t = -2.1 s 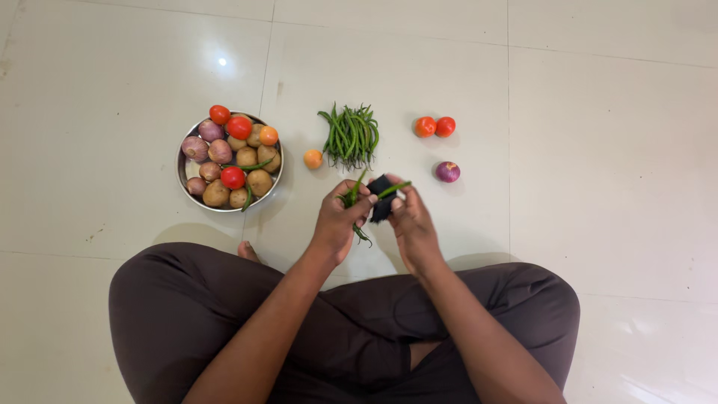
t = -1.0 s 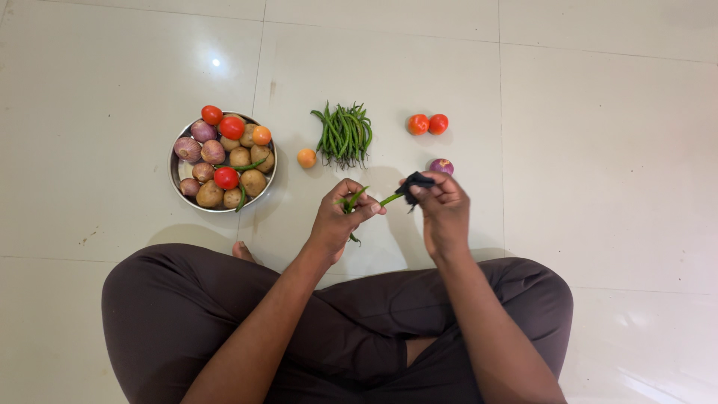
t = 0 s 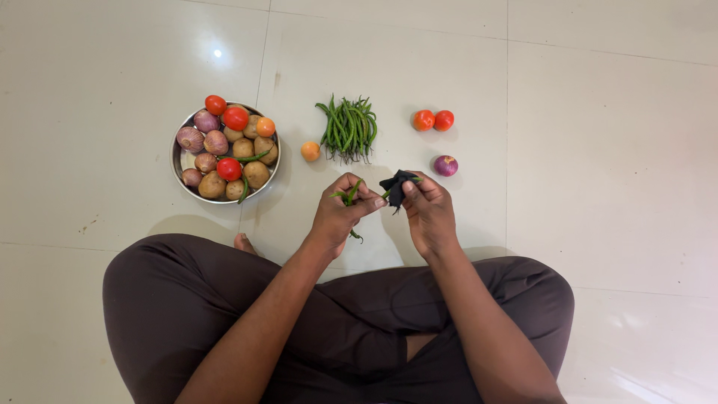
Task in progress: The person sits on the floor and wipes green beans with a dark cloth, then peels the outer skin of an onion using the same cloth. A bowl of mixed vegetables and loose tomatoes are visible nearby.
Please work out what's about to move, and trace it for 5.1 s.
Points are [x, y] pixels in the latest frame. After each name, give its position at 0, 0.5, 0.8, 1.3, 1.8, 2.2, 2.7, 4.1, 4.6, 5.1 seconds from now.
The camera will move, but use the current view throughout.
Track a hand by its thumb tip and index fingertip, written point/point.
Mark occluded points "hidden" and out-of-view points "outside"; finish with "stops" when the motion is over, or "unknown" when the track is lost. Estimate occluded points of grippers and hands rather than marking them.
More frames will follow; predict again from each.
dark cloth: [396, 187] [397, 187] [425, 176] [377, 198] [379, 198] [396, 184] [392, 184] [447, 167] [462, 165] [353, 242]
short green bean: [398, 186] [396, 190] [400, 193] [389, 182] [390, 180] [391, 189] [377, 174] hidden hidden hidden
light green bean: [351, 195] [350, 195] [351, 197] [354, 195] [351, 195] [349, 200] [337, 191] [341, 172] [318, 149] [323, 187]
left hand: [379, 202]/[364, 193] [380, 205]/[362, 196] [382, 209]/[362, 197] [373, 202]/[357, 195] [372, 203]/[357, 193] [376, 204]/[361, 195] [361, 190]/[347, 188] [355, 174]/[345, 169] [337, 140]/[332, 138] [323, 169]/[327, 163]
right hand: [407, 185]/[400, 179] [408, 181]/[401, 182] [442, 168]/[434, 169] [377, 197]/[372, 189] [382, 196]/[376, 193] [410, 175]/[399, 177] [398, 182]/[397, 182] [465, 156]/[452, 161] [480, 157]/[465, 158] [352, 242]/[347, 234]

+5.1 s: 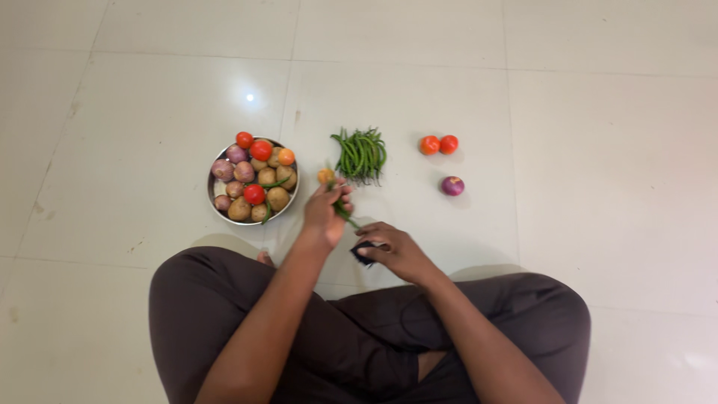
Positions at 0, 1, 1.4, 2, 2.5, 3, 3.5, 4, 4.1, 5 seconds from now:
dark cloth: [363, 252] [390, 214] [377, 219] [401, 200] [393, 201] [387, 199] [412, 190] [388, 203] [406, 193] [406, 192]
long curved green bean: hidden [356, 208] [362, 207] [405, 180] [396, 182] [397, 182] [403, 195] stops
light green bean: [338, 204] [350, 190] [360, 192] [353, 196] [362, 206] [357, 202] [362, 205] stops
left hand: [338, 187]/[341, 182] [335, 179]/[358, 171] [347, 181]/[371, 179] [373, 200]/[363, 206] [386, 217]/[385, 211] [377, 206]/[377, 201] [377, 212]/[377, 208] stops
right hand: [362, 252]/[359, 245] [390, 212]/[389, 200] [372, 220]/[376, 208] [406, 196]/[405, 189] [399, 199]/[397, 192] [393, 203]/[389, 198] [420, 187]/[415, 183] [395, 197]/[393, 199] [412, 189]/[408, 192] [408, 190]/[406, 188]

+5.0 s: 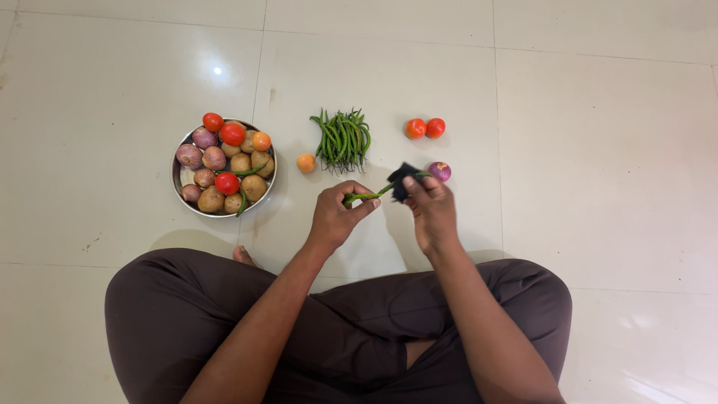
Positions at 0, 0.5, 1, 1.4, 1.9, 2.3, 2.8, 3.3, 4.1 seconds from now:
dark cloth: [404, 182] [410, 178] [382, 185] [405, 181] [389, 186] [412, 176] [378, 198] [374, 201] [388, 191]
long curved green bean: [402, 182] [402, 183] [396, 177] [399, 185] [386, 164] [401, 185] [391, 175] [379, 175] [396, 177]
left hand: [376, 203]/[370, 202] [373, 206]/[370, 203] [372, 202]/[369, 199] [377, 207]/[364, 207] [371, 198]/[363, 197] [376, 205]/[371, 206] [370, 204]/[360, 202] [369, 209]/[354, 205] [373, 204]/[365, 205]
right hand: [407, 180]/[404, 178] [417, 173]/[413, 170] [393, 185]/[383, 182] [413, 174]/[409, 173] [396, 184]/[389, 182] [421, 168]/[415, 167] [382, 191]/[378, 192] [376, 196]/[371, 192] [394, 182]/[388, 181]

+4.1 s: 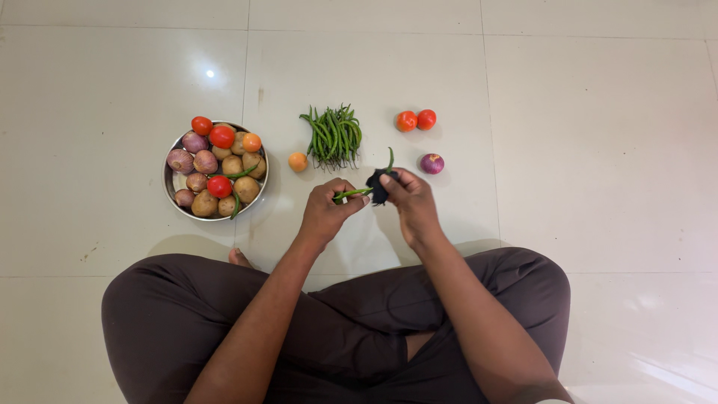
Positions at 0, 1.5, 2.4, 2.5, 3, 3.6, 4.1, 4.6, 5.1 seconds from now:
dark cloth: [380, 186] [424, 164] [374, 183] [375, 184] [377, 186] [368, 196] [387, 180] [394, 173] [379, 185]
long curved green bean: hidden hidden [355, 170] [356, 170] [357, 174] [372, 188] [371, 184] [383, 169] [391, 175]
light green bean: [350, 194] [310, 149] [341, 189] [342, 189] [346, 193] [355, 187] [332, 176] [341, 188] [348, 191]
left hand: [366, 200]/[357, 202] [328, 153]/[321, 151] [350, 186]/[356, 177] [351, 186]/[356, 178] [354, 191]/[366, 175] [358, 206]/[368, 178] [339, 176]/[339, 179] [364, 195]/[362, 190] [367, 198]/[366, 197]
right hand: [386, 178]/[380, 176] [433, 157]/[426, 148] [383, 182]/[374, 170] [383, 182]/[375, 170] [385, 183]/[377, 174] [372, 192]/[369, 183] [391, 177]/[390, 167] [399, 174]/[397, 162] [388, 176]/[382, 173]

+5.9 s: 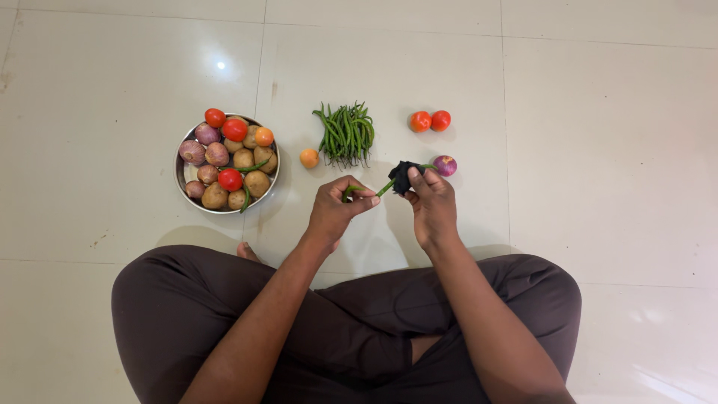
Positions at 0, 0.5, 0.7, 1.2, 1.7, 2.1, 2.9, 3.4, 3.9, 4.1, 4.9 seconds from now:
dark cloth: [403, 176] [380, 194] [400, 183] [384, 190] [380, 191] [390, 186] [381, 186] [419, 171] [378, 192] [401, 175] [393, 183]
long curved green bean: [398, 180] [390, 173] [399, 178] [393, 174] [398, 172] [395, 180] [384, 175] [392, 183] [390, 178] [395, 181] [410, 166]
left hand: [376, 203]/[370, 198] [372, 206]/[359, 196] [377, 205]/[361, 197] [375, 206]/[358, 198] [372, 204]/[360, 192] [382, 206]/[380, 200] [364, 194]/[370, 192] [371, 202]/[378, 202] [370, 198]/[373, 197] [378, 202]/[375, 197] [375, 202]/[381, 196]
right hand: [411, 173]/[404, 174] [382, 189]/[379, 187] [403, 177]/[397, 177] [386, 185]/[383, 182] [385, 183]/[382, 183] [392, 181]/[392, 172] [389, 188]/[382, 180] [427, 166]/[423, 161] [386, 185]/[381, 180] [413, 170]/[407, 164] [403, 174]/[395, 171]

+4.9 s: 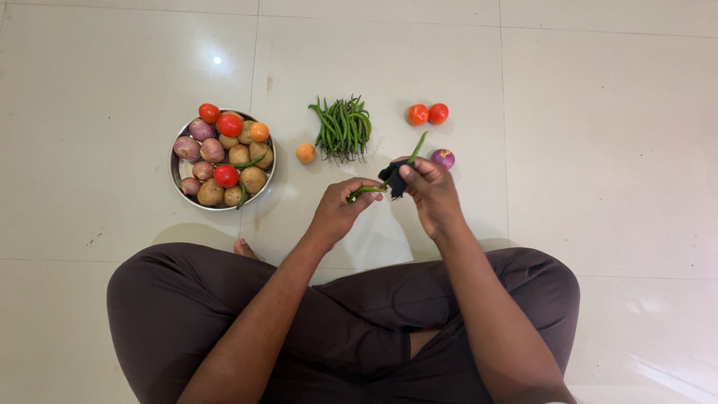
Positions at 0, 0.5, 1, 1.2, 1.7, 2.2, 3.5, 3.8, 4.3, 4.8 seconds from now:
dark cloth: [394, 177] [383, 185] [374, 194] [382, 185] [402, 172] [451, 153] [391, 172] [374, 182] [378, 183] [400, 168]
long curved green bean: [411, 159] [398, 161] [402, 171] [404, 168] [391, 189] [355, 138] hidden hidden hidden hidden
light green bean: [365, 190] [359, 189] [353, 187] [355, 189] [365, 200] hidden [344, 151] [371, 154] [397, 155] [397, 169]
left hand: [375, 196]/[381, 190] [373, 197]/[373, 193] [369, 198]/[359, 199] [369, 199]/[359, 198] [373, 208]/[374, 203] [357, 142]/[349, 142] [350, 183]/[353, 173] [360, 187]/[362, 178] [366, 190]/[369, 191] [368, 192]/[368, 193]
right hand: [404, 168]/[396, 164] [390, 176]/[384, 174] [378, 186]/[371, 185] [391, 175]/[382, 175] [416, 160]/[407, 165] [468, 142]/[456, 150] [404, 167]/[393, 158] [385, 179]/[374, 169] [386, 179]/[379, 174] [410, 163]/[406, 158]

